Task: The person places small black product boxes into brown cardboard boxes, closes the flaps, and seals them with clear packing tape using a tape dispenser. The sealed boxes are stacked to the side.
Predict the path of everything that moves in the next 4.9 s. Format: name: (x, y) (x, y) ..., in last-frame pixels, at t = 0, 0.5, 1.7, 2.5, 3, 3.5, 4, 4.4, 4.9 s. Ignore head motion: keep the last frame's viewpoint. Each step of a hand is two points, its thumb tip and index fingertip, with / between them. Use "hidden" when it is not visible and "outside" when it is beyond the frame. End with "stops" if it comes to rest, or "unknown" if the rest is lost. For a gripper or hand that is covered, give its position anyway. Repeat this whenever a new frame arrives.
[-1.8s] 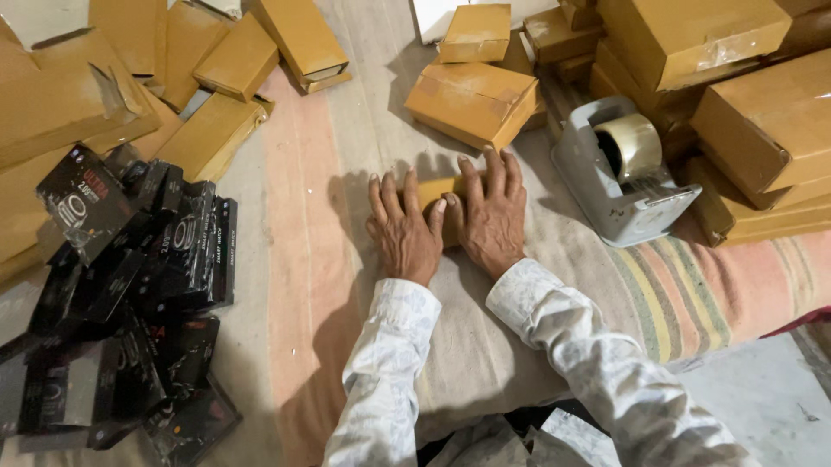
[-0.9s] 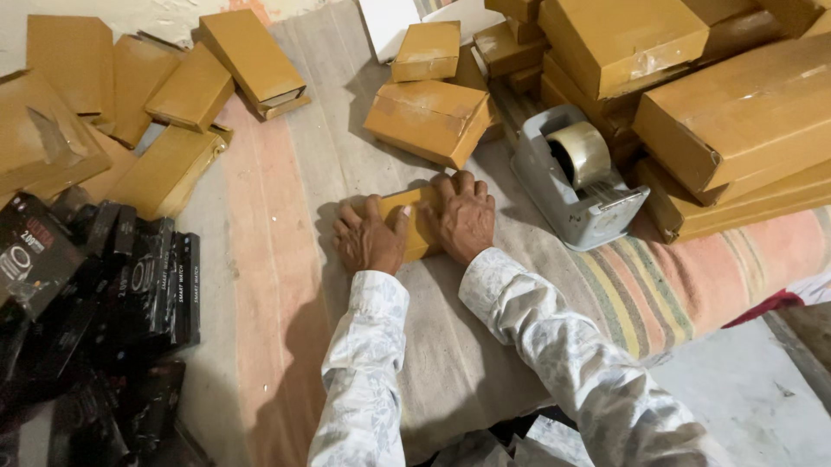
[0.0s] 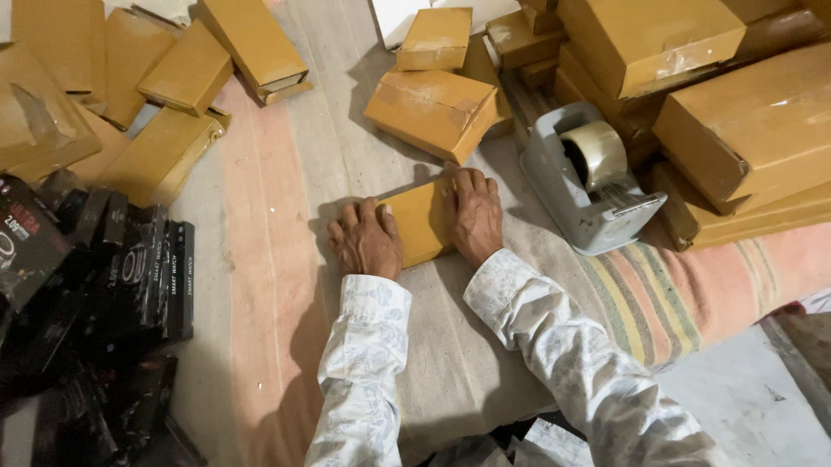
small taped brown cardboard box: (418, 223) (421, 221) (458, 45) stops
small brown cardboard box with end flap: (255, 42) (255, 42) (255, 42) (255, 42) (255, 42) (318, 143) (390, 255) (380, 263) (383, 258)
black Ultra smartwatch box: outside outside outside outside outside outside outside outside (234, 348)
left hand: (395, 209)/(374, 205) (383, 212)/(375, 207) (338, 227)/(355, 233) (318, 178)/(303, 163) (277, 101)/(262, 77) (360, 191)/(360, 181) (356, 359)/(332, 347) (184, 443)/(86, 463) (352, 394)/(298, 365)
right hand: (446, 190)/(448, 166) (448, 196)/(470, 177) (419, 305)/(422, 291) (414, 292)/(419, 284) (421, 290)/(423, 275) (432, 250)/(443, 229) (457, 262)/(475, 225) (449, 284)/(457, 243) (459, 269)/(476, 231)

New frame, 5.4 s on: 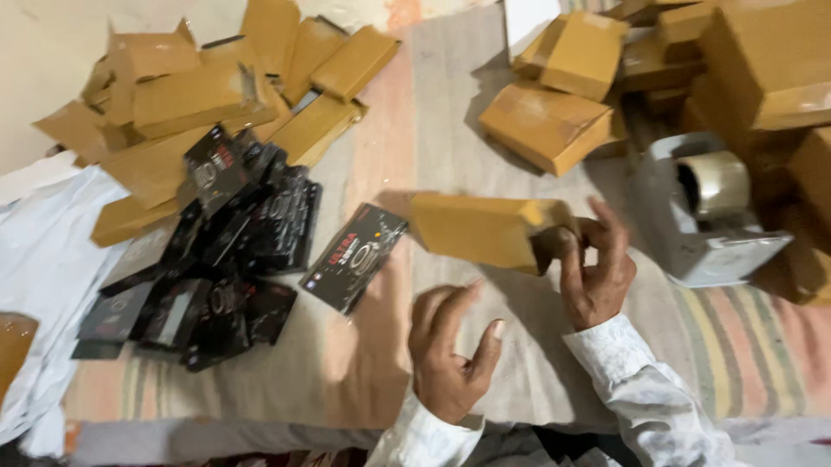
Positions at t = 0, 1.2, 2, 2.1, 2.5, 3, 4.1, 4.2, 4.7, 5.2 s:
small brown cardboard box with end flap: (483, 231) (447, 269) (460, 359) (460, 355) (439, 326) (449, 246) (431, 254) (435, 256) (442, 268) (442, 263)
black Ultra smartwatch box: (355, 257) (355, 257) (347, 268) (362, 266) (499, 215) (518, 217) (582, 199) (636, 166) (504, 226) (449, 248)
left hand: (497, 320)/(478, 285) (401, 299)/(416, 259) (491, 409)/(488, 406) (490, 406)/(484, 403) (376, 355)/(405, 322) (380, 233)/(419, 226) (372, 261)/(413, 237) (378, 262)/(420, 237) (392, 265)/(436, 240) (378, 254)/(427, 219)
right hand: (568, 230)/(595, 199) (502, 244)/(487, 231) (381, 244)/(393, 233) (400, 239)/(407, 239) (546, 221)/(559, 226) (580, 263)/(586, 252) (648, 213)/(663, 205) (716, 196)/(724, 189) (592, 205)/(611, 161) (475, 269)/(491, 228)

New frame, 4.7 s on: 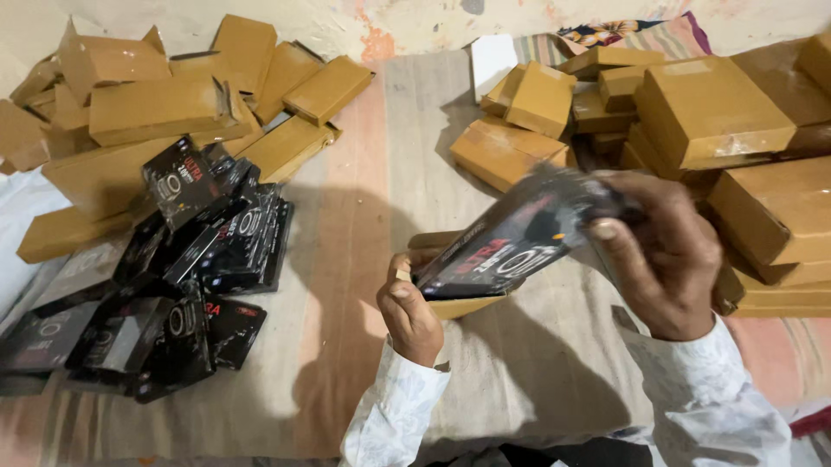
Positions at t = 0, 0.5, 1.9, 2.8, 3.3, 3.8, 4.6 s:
small brown cardboard box with end flap: (454, 279) (450, 274) (446, 265) (516, 242) (492, 271) (491, 276) (489, 277)
black Ultra smartwatch box: (513, 240) (449, 264) (447, 243) hidden hidden hidden hidden
strip of clear tape: hidden hidden hidden hidden hidden (675, 222) (683, 255)
left hand: (399, 279)/(433, 258) (384, 268)/(425, 238) (420, 228)/(432, 225) (519, 281)/(540, 221) (622, 276)/(561, 225) (641, 278)/(564, 239) (633, 281)/(565, 239)
right hand: (588, 222)/(603, 186) (477, 283)/(491, 244) (481, 233)/(469, 224) (568, 282)/(563, 257) (695, 236)/(716, 217) (673, 224)/(700, 203) (697, 263)/(705, 252)

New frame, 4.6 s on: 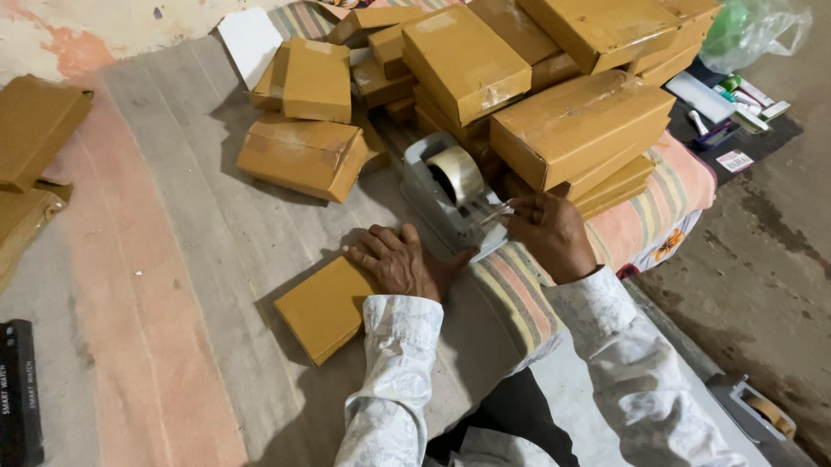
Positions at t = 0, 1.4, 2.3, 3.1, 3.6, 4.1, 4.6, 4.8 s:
small brown cardboard box with end flap: (332, 304) (321, 304) (274, 342) (273, 354) (308, 367) (264, 341) (244, 323) (245, 320)
strip of clear tape: (496, 213) (484, 267) (467, 282) (297, 389) (341, 395) (262, 335) hidden hidden
left hand: (465, 252)/(393, 232) (452, 261)/(390, 225) (279, 327)/(223, 317) (278, 366)/(253, 366) (317, 387)/(289, 389) (256, 364)/(219, 336) (202, 331)/(171, 335) (206, 336)/(185, 331)
right hand: (508, 218)/(511, 203) (492, 262)/(490, 274) (476, 290)/(470, 299) (297, 357)/(298, 374) (330, 369)/(352, 374) (320, 392)/(312, 290) (292, 358)/(261, 278) (302, 354)/(262, 281)

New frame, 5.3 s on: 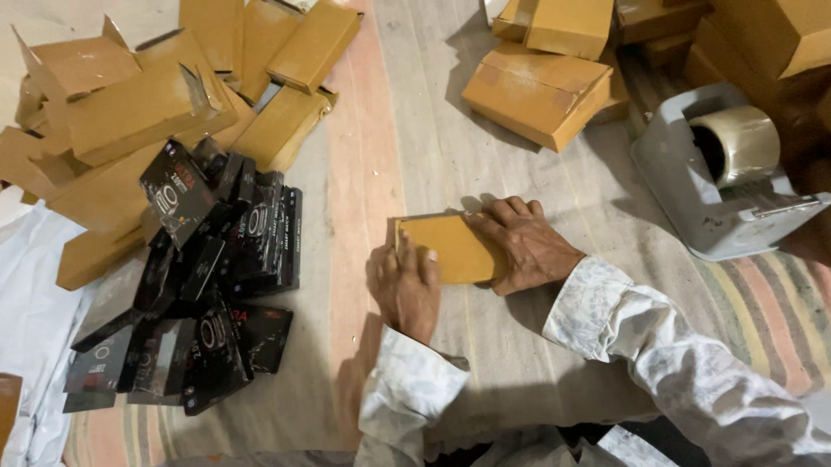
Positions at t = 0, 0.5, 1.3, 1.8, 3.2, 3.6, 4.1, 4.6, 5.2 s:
small brown cardboard box with end flap: (451, 249) (454, 246) (481, 243) (470, 241) (475, 233) (477, 228) (474, 234) (476, 235) (470, 239)
left hand: (424, 250)/(396, 232) (465, 249)/(419, 210) (465, 214)/(453, 220) (458, 217)/(445, 214) (454, 219)/(450, 218) (457, 225)/(457, 217) (454, 226)/(447, 217) (457, 224)/(451, 211) (472, 263)/(438, 233)
right hand: (499, 289)/(467, 214) (494, 285)/(466, 215) (471, 218)/(490, 204) (468, 219)/(488, 199) (466, 217)/(472, 204) (469, 214)/(473, 202) (458, 219)/(457, 198) (461, 209)/(475, 191) (477, 258)/(494, 206)

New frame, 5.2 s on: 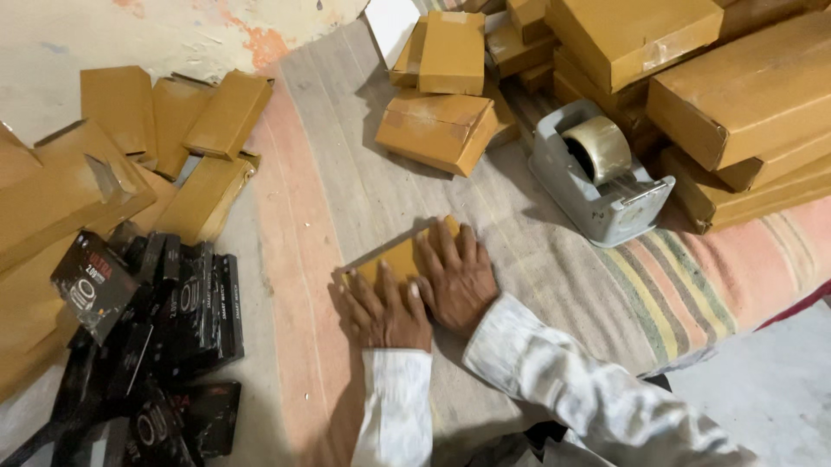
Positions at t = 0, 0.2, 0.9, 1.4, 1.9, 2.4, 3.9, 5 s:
small brown cardboard box with end flap: (408, 266) (409, 270) (420, 284) (418, 273) (416, 251) (411, 258) (408, 255) (415, 260)
left hand: (413, 288)/(379, 265) (429, 324)/(393, 281) (406, 260)/(390, 247) (414, 269)/(385, 253) (400, 253)/(380, 241) (395, 301)/(381, 270) (392, 248)/(368, 239) (406, 245)/(381, 248)
right hand: (416, 282)/(423, 233) (438, 321)/(428, 255) (413, 257)/(411, 241) (426, 274)/(441, 230) (421, 259)/(430, 219) (449, 286)/(437, 242) (425, 241)/(425, 204) (423, 235)/(437, 214)

